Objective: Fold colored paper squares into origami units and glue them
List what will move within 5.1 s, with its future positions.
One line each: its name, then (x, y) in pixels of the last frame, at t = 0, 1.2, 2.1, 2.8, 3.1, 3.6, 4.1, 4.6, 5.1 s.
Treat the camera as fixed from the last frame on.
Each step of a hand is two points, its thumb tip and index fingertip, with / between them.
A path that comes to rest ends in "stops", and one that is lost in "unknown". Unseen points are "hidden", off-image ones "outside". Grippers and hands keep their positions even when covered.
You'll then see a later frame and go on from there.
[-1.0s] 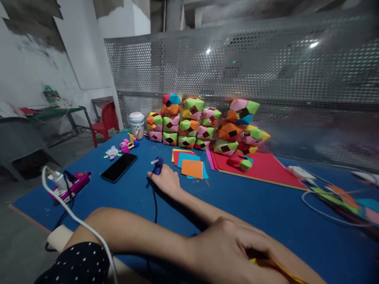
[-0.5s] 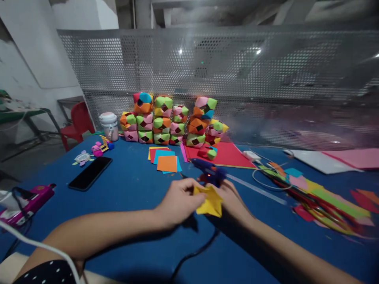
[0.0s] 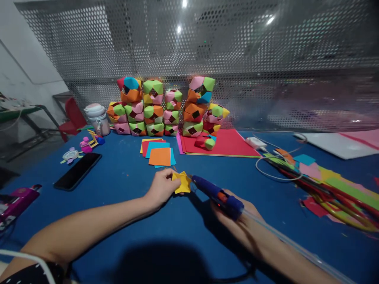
blue hot glue gun: (219, 196) hidden (214, 203) (215, 203) (216, 203) (213, 202) (219, 184) stops
yellow folded origami unit: (182, 183) (183, 186) (184, 188) (185, 188) (185, 188) (184, 188) (186, 188) (197, 204) (205, 219)
left hand: (180, 183)/(182, 180) (183, 184)/(185, 182) (184, 188)/(188, 185) (184, 188)/(190, 185) (184, 189)/(191, 183) (184, 189)/(191, 184) (185, 188)/(185, 182) (197, 203)/(193, 195) (206, 209)/(202, 208)

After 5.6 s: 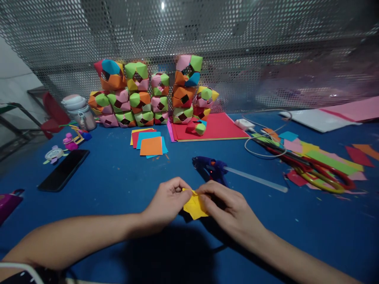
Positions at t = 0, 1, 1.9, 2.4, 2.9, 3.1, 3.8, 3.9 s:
blue hot glue gun: (211, 166) (211, 166) (211, 166) (211, 166) (211, 166) (211, 166) (218, 175) (217, 179)
yellow folded origami unit: (195, 204) (193, 196) (194, 201) (192, 203) (188, 189) (178, 175) stops
left hand: (193, 192)/(192, 196) (190, 189)/(187, 190) (196, 198)/(192, 193) (197, 200)/(191, 196) (192, 185)/(190, 185) (180, 173)/(179, 173) stops
right hand: (203, 195)/(196, 198) (200, 196)/(199, 192) (197, 198)/(194, 190) (199, 195)/(198, 199) (209, 197)/(205, 196) (225, 197)/(236, 209) (213, 184)/(211, 186) (211, 187)/(211, 191)

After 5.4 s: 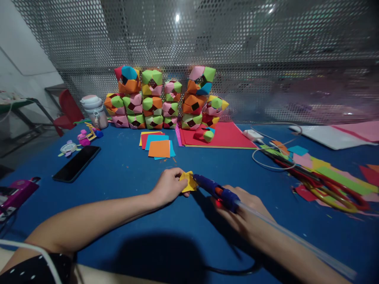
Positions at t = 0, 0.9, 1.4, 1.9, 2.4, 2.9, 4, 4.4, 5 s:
blue hot glue gun: (218, 192) (219, 193) (221, 190) (223, 181) (226, 171) stops
yellow folded origami unit: (188, 182) (188, 182) (187, 179) (188, 179) (200, 196) (202, 200) (205, 205) stops
left hand: (188, 182)/(189, 182) (189, 181)/(189, 182) (187, 179)/(188, 178) (189, 179)/(187, 177) (204, 192)/(199, 187) (203, 191)/(201, 191) (207, 196)/(206, 196) (206, 192)/(204, 194) (204, 203)/(211, 204)

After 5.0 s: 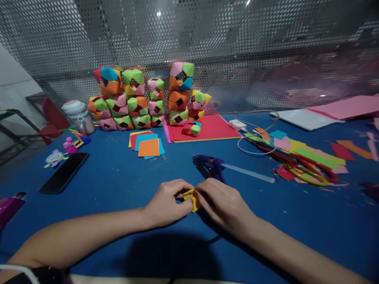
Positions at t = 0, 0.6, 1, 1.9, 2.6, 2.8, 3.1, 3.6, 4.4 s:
blue hot glue gun: (210, 164) (210, 164) (210, 164) (210, 164) (210, 164) (210, 164) (210, 164) (211, 166) (204, 183)
yellow folded origami unit: (191, 199) (188, 186) (189, 190) (189, 196) (189, 196) (190, 198) (190, 197) (178, 176) (178, 179)
left hand: (192, 197)/(198, 198) (184, 184)/(183, 184) (195, 190)/(190, 185) (191, 187)/(193, 191) (189, 184)/(193, 189) (192, 187)/(194, 189) (194, 189)/(192, 189) (178, 173)/(175, 170) (177, 176)/(179, 175)
right hand: (199, 194)/(194, 197) (195, 189)/(196, 182) (196, 189)/(199, 194) (193, 189)/(193, 192) (195, 187)/(195, 192) (196, 188)/(197, 194) (197, 188)/(196, 193) (215, 178)/(220, 177) (202, 190)/(205, 195)

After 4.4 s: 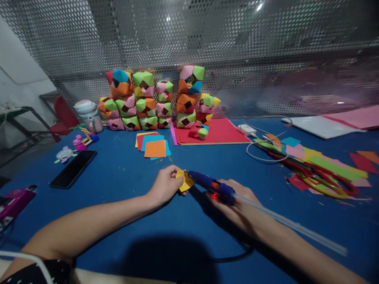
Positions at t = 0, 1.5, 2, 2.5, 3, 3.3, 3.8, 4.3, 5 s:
blue hot glue gun: (213, 186) (214, 188) (216, 188) (217, 185) (218, 185) (221, 179) (219, 168) stops
yellow folded origami unit: (185, 181) (186, 182) (186, 182) (186, 182) (186, 183) (184, 178) (183, 178) (197, 200) (197, 200)
left hand: (184, 178)/(186, 177) (185, 180)/(187, 179) (185, 179)/(187, 178) (185, 179)/(187, 177) (185, 179)/(188, 178) (183, 177)/(184, 173) (184, 175)/(181, 172) (202, 194)/(201, 193) (197, 188)/(197, 191)
right hand: (210, 194)/(213, 199) (214, 198)/(216, 203) (217, 196)/(219, 203) (214, 195)/(218, 200) (215, 194)/(217, 200) (217, 188)/(220, 196) (226, 186)/(244, 196) (203, 191)/(203, 195) (205, 191)/(202, 197)

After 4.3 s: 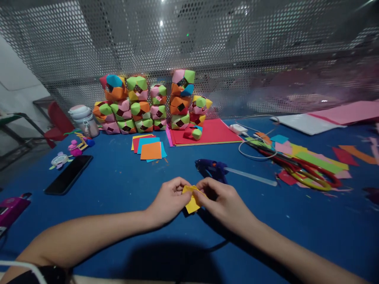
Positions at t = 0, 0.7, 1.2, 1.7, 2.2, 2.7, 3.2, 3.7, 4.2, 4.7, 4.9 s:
yellow folded origami unit: (191, 200) (192, 200) (194, 202) (191, 198) (194, 197) (200, 203) (199, 201) (201, 206) (181, 183) (166, 157) (171, 153)
left hand: (195, 193)/(195, 192) (191, 188)/(191, 191) (196, 192)/(196, 194) (190, 190)/(190, 191) (192, 187)/(192, 190) (198, 190)/(198, 194) (200, 196)/(196, 195) (201, 206)/(199, 196) (187, 180)/(183, 179) (164, 160)/(167, 156) (170, 153)/(173, 151)
right hand: (196, 191)/(198, 195) (198, 191)/(196, 196) (198, 193)/(201, 192) (199, 189)/(197, 196) (201, 188)/(197, 191) (205, 194)/(200, 197) (206, 194)/(207, 203) (208, 199)/(208, 207) (214, 205)/(212, 207) (217, 181)/(214, 175) (210, 178)/(208, 177)

